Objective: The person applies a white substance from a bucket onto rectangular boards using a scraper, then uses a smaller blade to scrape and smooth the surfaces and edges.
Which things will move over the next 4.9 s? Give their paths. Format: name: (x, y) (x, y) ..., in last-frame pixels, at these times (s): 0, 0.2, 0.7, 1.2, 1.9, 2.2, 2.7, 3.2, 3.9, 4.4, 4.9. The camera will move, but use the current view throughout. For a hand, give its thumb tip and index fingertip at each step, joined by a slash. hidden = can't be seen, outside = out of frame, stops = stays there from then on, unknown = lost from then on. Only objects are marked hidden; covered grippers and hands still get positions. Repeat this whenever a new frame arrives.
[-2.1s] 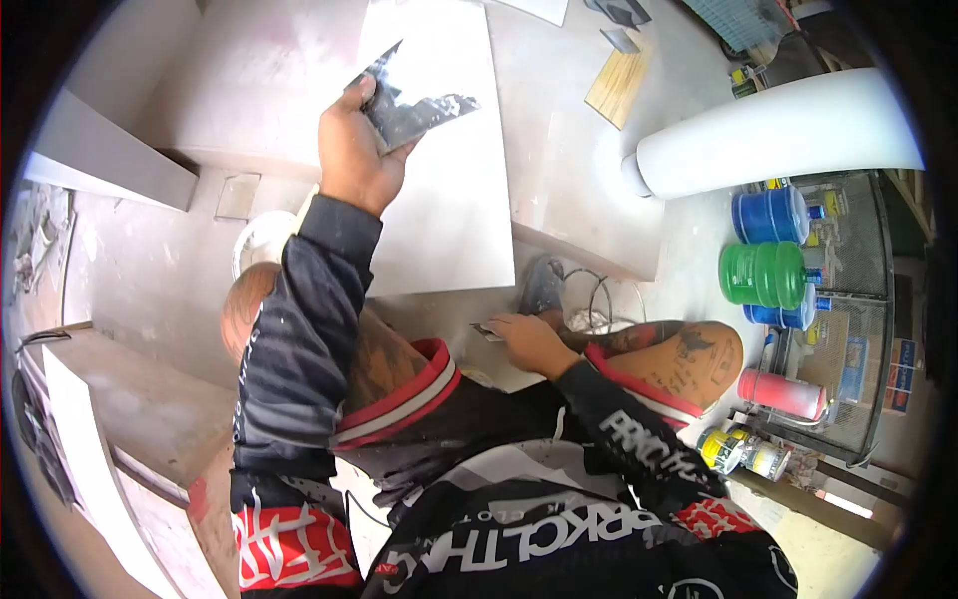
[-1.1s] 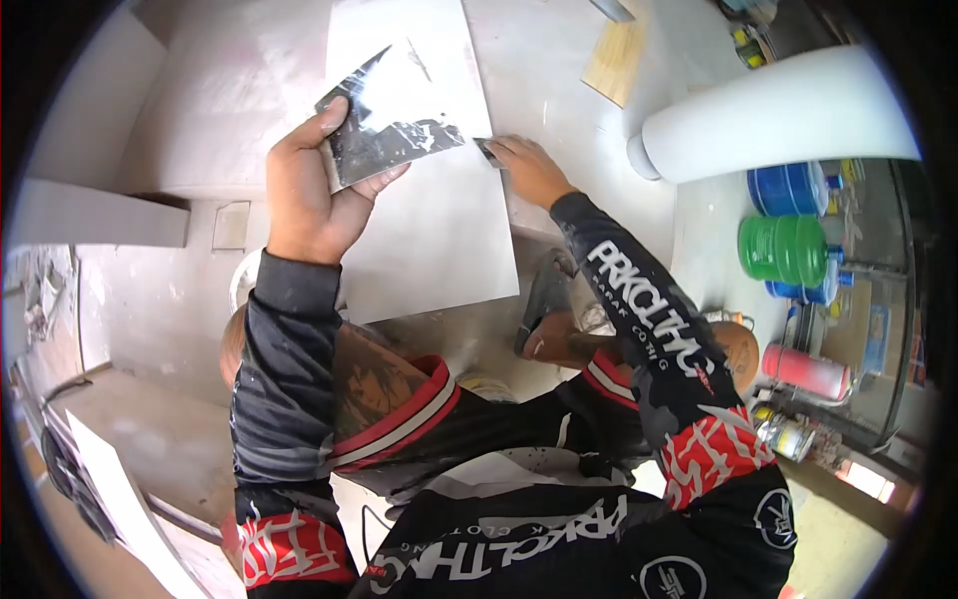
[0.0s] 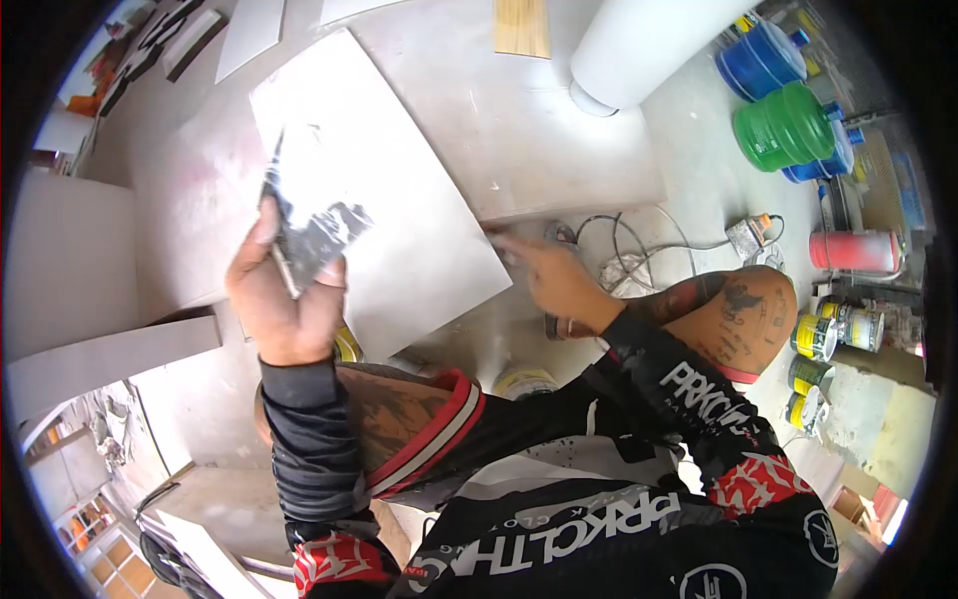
wide shiny metal scraper: (310, 210) (289, 202) (280, 192) (268, 198) (282, 201) (356, 204) (280, 217) (310, 320) (215, 323) (162, 328) (175, 297)
small dark metal blade: (501, 244) (479, 178) (447, 154) (483, 212) (471, 205) (458, 197) (468, 226) (458, 139) (393, 276) (382, 158) (413, 235)
left hand: (269, 211)/(289, 181) (251, 212)/(265, 194) (236, 208)/(252, 190) (224, 217)/(243, 194) (236, 218)/(254, 195) (303, 211)/(325, 195) (285, 279)/(270, 245) (301, 361)/(298, 326) (179, 332)/(198, 311) (144, 351)/(145, 327) (154, 323)/(162, 302)
right hand: (528, 268)/(491, 237) (494, 190)/(475, 177) (454, 151)/(449, 153) (486, 207)/(485, 206) (548, 290)/(535, 291) (517, 245)/(425, 207) (508, 221)/(481, 215) (452, 198)/(454, 161) (422, 246)/(366, 257) (409, 158)/(377, 151) (442, 226)/(407, 225)

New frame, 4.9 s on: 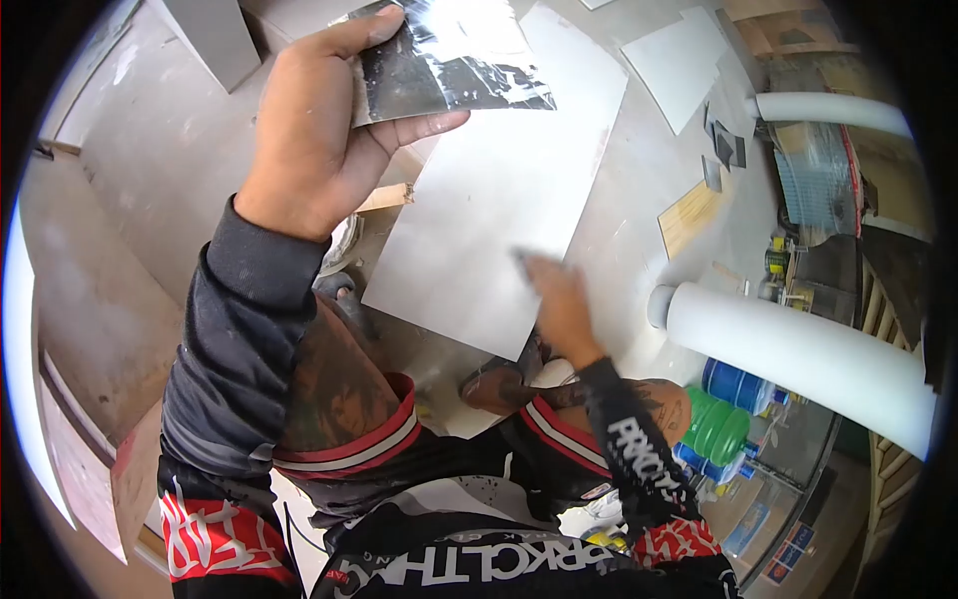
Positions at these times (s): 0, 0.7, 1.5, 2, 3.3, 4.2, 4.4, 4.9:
wide shiny metal scraper: (449, 57) (574, 199) (536, 196) (513, 156) (547, 172) (558, 172) (560, 176) (589, 216)
small dark metal blade: (525, 268) (627, 322) (513, 389) (460, 355) (589, 368) (602, 378) (554, 368) (486, 341)
long white rectangular board: (501, 187) (501, 187) (501, 187) (537, 165) (587, 195) (599, 197) (580, 187) (561, 159)
left hand: (384, 20)/(418, 25) (544, 163)/(554, 164) (502, 152)/(533, 157) (469, 121)/(508, 122) (517, 124)/(545, 129) (524, 124)/(547, 126) (537, 131)/(555, 136) (571, 171)/(585, 177)
right hand: (550, 291)/(532, 258) (622, 356)/(627, 307) (519, 375)/(497, 375) (461, 353)/(453, 349) (592, 372)/(592, 365) (604, 376)/(602, 367) (562, 377)/(555, 364) (492, 343)/(477, 331)

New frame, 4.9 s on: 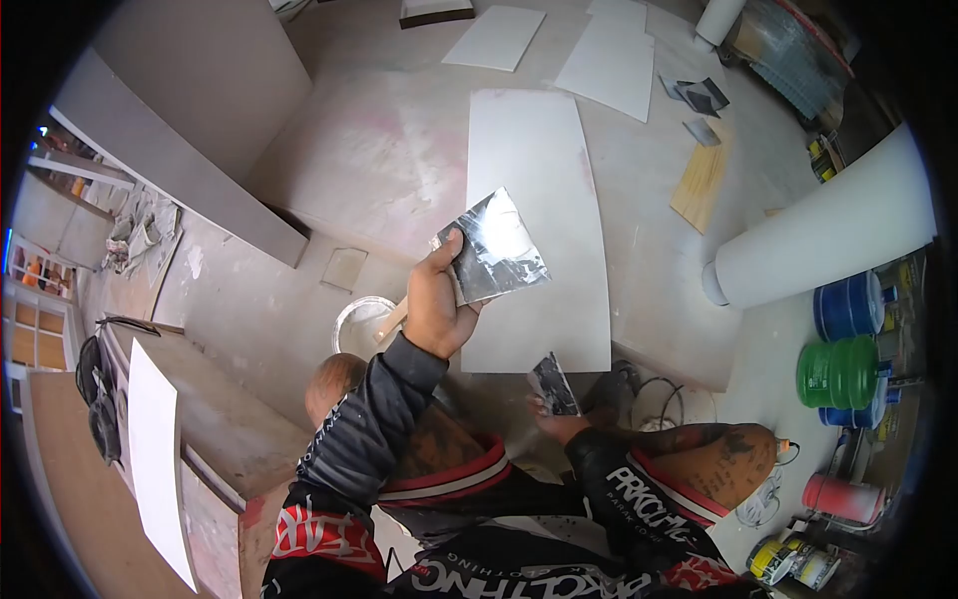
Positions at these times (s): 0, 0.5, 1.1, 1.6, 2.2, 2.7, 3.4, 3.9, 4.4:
wide shiny metal scraper: (494, 249) (488, 251) (476, 250) (461, 246) (420, 243) (414, 225) (537, 255) (560, 271) (577, 263)
small dark metal blade: (552, 386) (522, 374) (520, 357) (477, 301) (431, 242) (578, 245) (597, 374) (593, 362) (592, 377)
long white rectangular board: (536, 213) (524, 202) (515, 187) (494, 169) (466, 166) (472, 160) stops
shorter white rectangular board: (157, 457) (157, 457) (157, 457) (157, 457) (157, 457) (157, 457) (157, 457) (153, 476) (88, 512)
left hand: (455, 231)/(480, 226) (445, 236)/(469, 229) (433, 238)/(460, 234) (414, 237)/(446, 229) (379, 233)/(405, 221) (370, 221)/(402, 218) (297, 345)/(311, 322) (173, 419)/(152, 401) unknown
right hand: (559, 386)/(541, 380) (524, 371)/(501, 363) (516, 353)/(500, 346) (500, 295)/(485, 291) (465, 265)/(451, 263) (569, 232)/(551, 232) (564, 302)/(558, 315) (580, 310)/(574, 324) (585, 306)/(584, 333)

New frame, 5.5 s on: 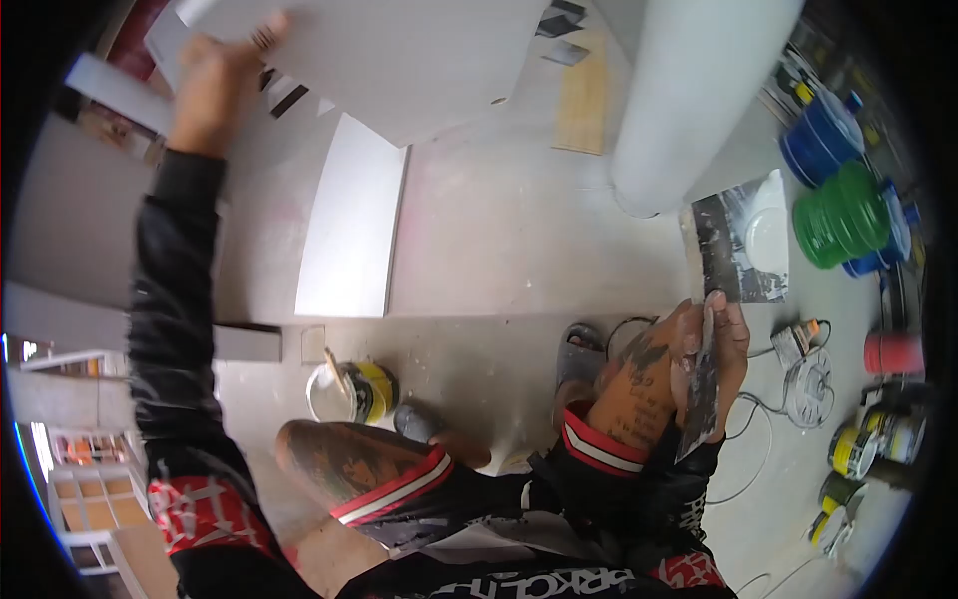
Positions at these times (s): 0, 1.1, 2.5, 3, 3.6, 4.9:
wide shiny metal scraper: (739, 240) (534, 240) (360, 344) (339, 311) (338, 304) (334, 301)
small dark metal blade: (699, 382) (556, 365) (414, 171) (418, 152) (421, 137) (415, 142)
shorter white rectangular board: (389, 52) (469, 245) stops
left hand: (256, 51)/(276, 26) (425, 336)/(444, 316) (362, 361)/(363, 338) (327, 306)/(346, 308) (325, 302)/(345, 305) (321, 297)/(343, 301)
right hand: (727, 296)/(709, 322) (541, 295)/(537, 323) (420, 160)/(419, 160) (429, 159)/(420, 152) (423, 139)/(417, 136) (421, 145)/(416, 137)

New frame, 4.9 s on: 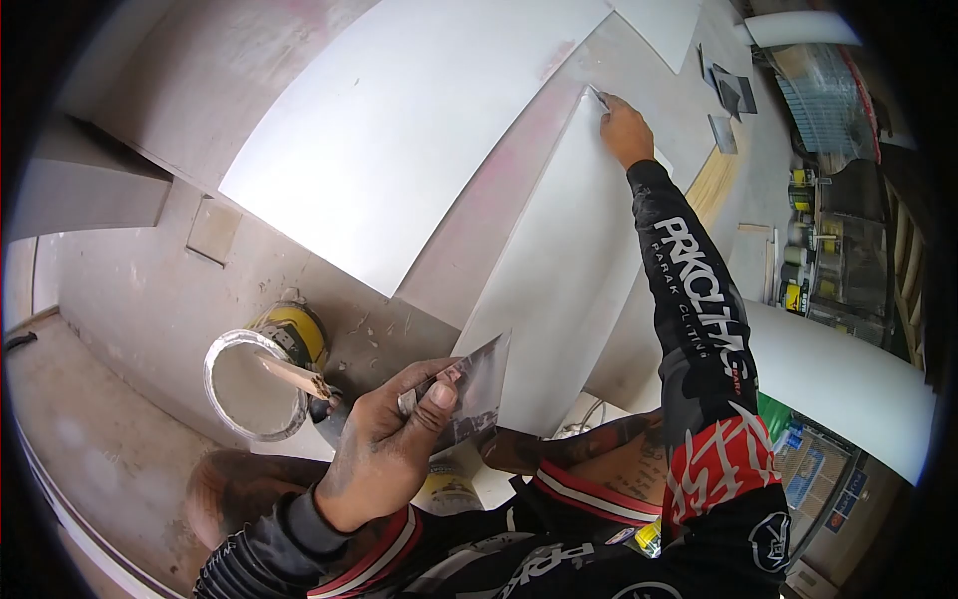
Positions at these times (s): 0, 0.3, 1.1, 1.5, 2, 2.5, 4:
wide shiny metal scraper: (464, 392) (467, 389) (380, 362) (370, 371) (388, 385) (420, 404) (353, 446)
small dark metal blade: (600, 99) (597, 103) (569, 178) (510, 303) (453, 430) (533, 505) (463, 366)
left hand: (451, 384)/(458, 372) (454, 376)/(462, 369) (309, 327)/(356, 334) (298, 347)/(345, 329) (336, 362)/(362, 352) (385, 386)/(404, 376) (262, 428)/(300, 409)
right hand: (607, 114)/(606, 95) (606, 116)/(601, 95) (578, 197)/(567, 172) (515, 323)/(510, 291) (452, 449)/(443, 421) (544, 521)/(532, 501) (481, 388)/(471, 361)

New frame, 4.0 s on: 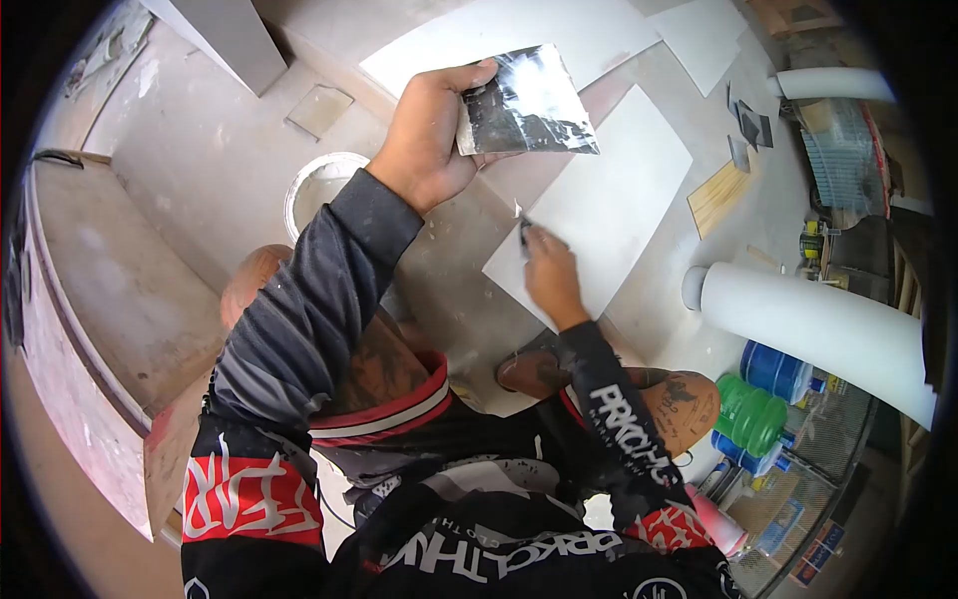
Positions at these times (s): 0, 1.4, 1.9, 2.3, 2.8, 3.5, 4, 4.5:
wide shiny metal scraper: (524, 105) (507, 106) (527, 101) (522, 102) (539, 125) (522, 134) (549, 165) (571, 199)
small dark metal blade: (524, 234) (660, 110) (646, 93) (627, 109) (573, 182) (469, 314) (588, 260) (688, 221)
left hand: (487, 64)/(508, 71) (487, 61)/(498, 70) (506, 63)/(516, 72) (497, 66)/(510, 74) (516, 87)/(527, 90) (499, 100)/(513, 101) (524, 121)/(541, 135) (536, 226)/(599, 205)
right hand: (534, 258)/(532, 230) (654, 117)/(656, 113) (647, 100)/(645, 94) (636, 124)/(626, 106) (585, 202)/(575, 173) (482, 337)/(470, 311) (601, 286)/(599, 251) (698, 231)/(683, 201)

